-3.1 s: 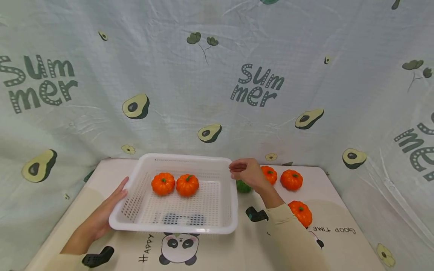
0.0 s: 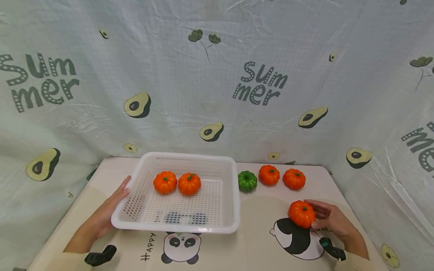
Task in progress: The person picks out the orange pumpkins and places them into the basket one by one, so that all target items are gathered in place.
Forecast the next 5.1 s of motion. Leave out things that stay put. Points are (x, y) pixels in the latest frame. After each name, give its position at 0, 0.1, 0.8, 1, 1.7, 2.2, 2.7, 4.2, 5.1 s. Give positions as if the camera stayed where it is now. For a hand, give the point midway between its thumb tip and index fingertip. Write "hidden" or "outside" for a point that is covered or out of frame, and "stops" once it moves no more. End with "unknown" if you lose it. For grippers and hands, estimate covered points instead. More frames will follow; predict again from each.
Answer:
orange toy pumpkin: (302, 215) (302, 214) (299, 207) (298, 206) (290, 200) (284, 197) (276, 194) (261, 186) (249, 184)
right hand: (303, 211) (304, 212) (301, 204) (300, 204) (293, 199) (286, 195) (278, 192) (264, 185) (251, 182)

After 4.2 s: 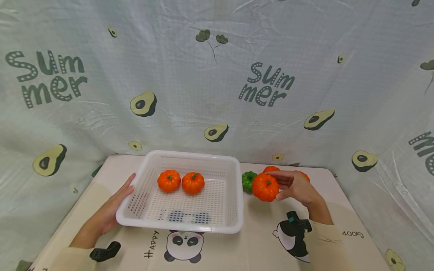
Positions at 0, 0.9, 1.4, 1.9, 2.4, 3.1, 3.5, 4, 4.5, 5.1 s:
orange toy pumpkin: (265, 187) (253, 185) (245, 182) (238, 178) (231, 176) (225, 173) (222, 173) (219, 173) (216, 177) (216, 180)
right hand: (268, 186) (254, 183) (247, 181) (239, 177) (233, 175) (226, 172) (223, 173) (219, 172) (215, 176) (214, 179)

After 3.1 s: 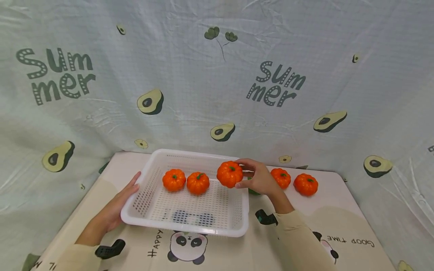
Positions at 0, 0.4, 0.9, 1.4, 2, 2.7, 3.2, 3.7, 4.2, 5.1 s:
orange toy pumpkin: (230, 175) (227, 175) (224, 174) (221, 178) (221, 181) (220, 184) stops
right hand: (231, 173) (228, 174) (224, 173) (221, 177) (219, 180) (220, 183) (221, 177) (258, 160) (300, 164) (303, 181)

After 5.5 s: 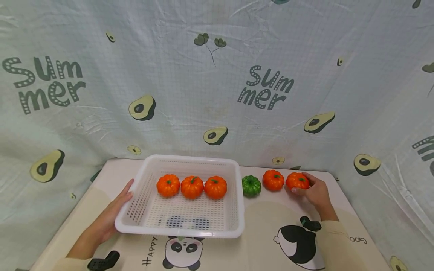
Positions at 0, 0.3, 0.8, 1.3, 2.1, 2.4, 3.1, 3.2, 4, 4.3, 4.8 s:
orange toy pumpkin: (298, 183) (296, 181) (287, 176) (272, 177) (251, 177) (242, 178) (222, 182) (218, 183) (194, 185) (189, 187) (180, 190)
right hand: (295, 181) (292, 179) (282, 175) (268, 175) (246, 177) (237, 178) (217, 182) (213, 184) (188, 186) (182, 188) (174, 191)

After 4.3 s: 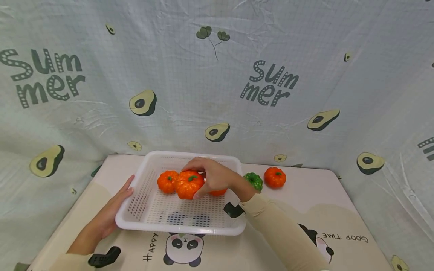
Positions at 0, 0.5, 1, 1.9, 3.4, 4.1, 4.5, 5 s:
orange toy pumpkin: (190, 185) (181, 188) (177, 190) (172, 193) (167, 201) (165, 204) (166, 205) (166, 208)
right hand: (183, 186) (175, 189) (172, 190) (170, 192) (167, 198) (165, 201) stops

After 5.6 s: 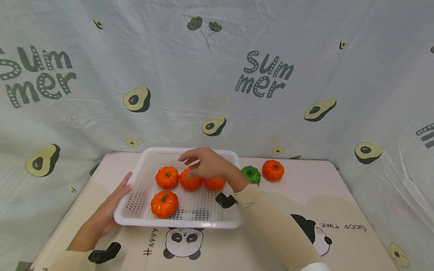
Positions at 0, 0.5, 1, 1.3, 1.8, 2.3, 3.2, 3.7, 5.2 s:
orange toy pumpkin: (273, 170) (273, 170) (273, 170) (273, 170) (273, 170) (273, 169) (273, 167) (270, 166) (253, 170)
right hand: (181, 169) (218, 149) (262, 141) (275, 146) (273, 159) (268, 167) (269, 165) (265, 164) (247, 170)

